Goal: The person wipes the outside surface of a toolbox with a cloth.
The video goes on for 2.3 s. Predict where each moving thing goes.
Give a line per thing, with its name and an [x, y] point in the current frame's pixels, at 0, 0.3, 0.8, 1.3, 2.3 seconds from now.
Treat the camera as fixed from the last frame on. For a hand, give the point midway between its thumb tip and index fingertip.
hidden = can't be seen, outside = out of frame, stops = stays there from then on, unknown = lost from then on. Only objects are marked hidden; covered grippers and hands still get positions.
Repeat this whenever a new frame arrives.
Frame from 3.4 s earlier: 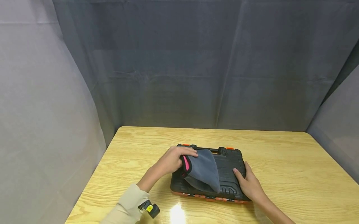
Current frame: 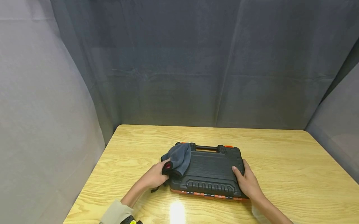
dark gray cloth with pink lining: [177, 160] [176, 163] [175, 169] [174, 171] hidden
left hand: [175, 165] [175, 169] [174, 174] [174, 181] unknown

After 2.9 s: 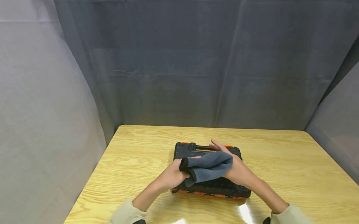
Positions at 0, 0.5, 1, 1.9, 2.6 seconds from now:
dark gray cloth with pink lining: [206, 167] [215, 164] [244, 153] [273, 154] hidden
right hand: [215, 153] [226, 156] [257, 152] [279, 149] unknown

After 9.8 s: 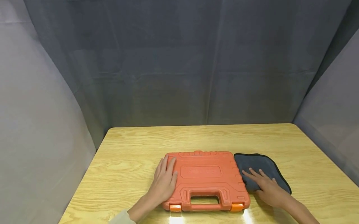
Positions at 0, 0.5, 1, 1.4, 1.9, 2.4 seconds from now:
dark gray cloth with pink lining: [261, 172] [257, 167] [241, 150] [218, 146] [196, 149] [181, 155]
left hand: [182, 162] [173, 160] stops
right hand: [253, 180] [253, 170] [240, 140] [213, 141] [194, 143] [169, 154]

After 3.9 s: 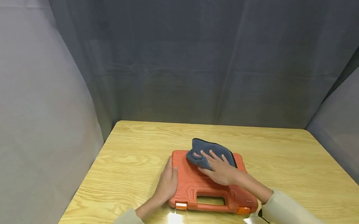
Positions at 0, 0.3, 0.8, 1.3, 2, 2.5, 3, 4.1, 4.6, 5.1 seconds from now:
dark gray cloth with pink lining: [211, 156] [223, 158] [228, 163] [204, 162] [187, 163] [191, 165] [213, 167] [195, 169] [187, 174] [196, 180]
right hand: [201, 159] [211, 160] [213, 165] [191, 165] [176, 167] [179, 171] [202, 173] [183, 170] [180, 176] [186, 192]

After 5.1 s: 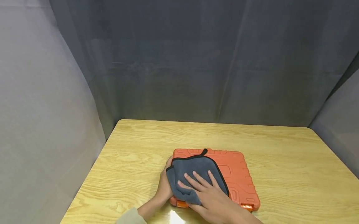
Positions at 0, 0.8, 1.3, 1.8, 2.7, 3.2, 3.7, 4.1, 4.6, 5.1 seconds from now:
dark gray cloth with pink lining: [196, 179] [238, 180] [224, 182] [201, 186] [200, 194] [215, 194] [231, 196] [239, 197] [246, 199] [247, 190]
right hand: [186, 190] [223, 184] [210, 187] [188, 200] [195, 221] [211, 218] [222, 215] [230, 217] [239, 209] [251, 192]

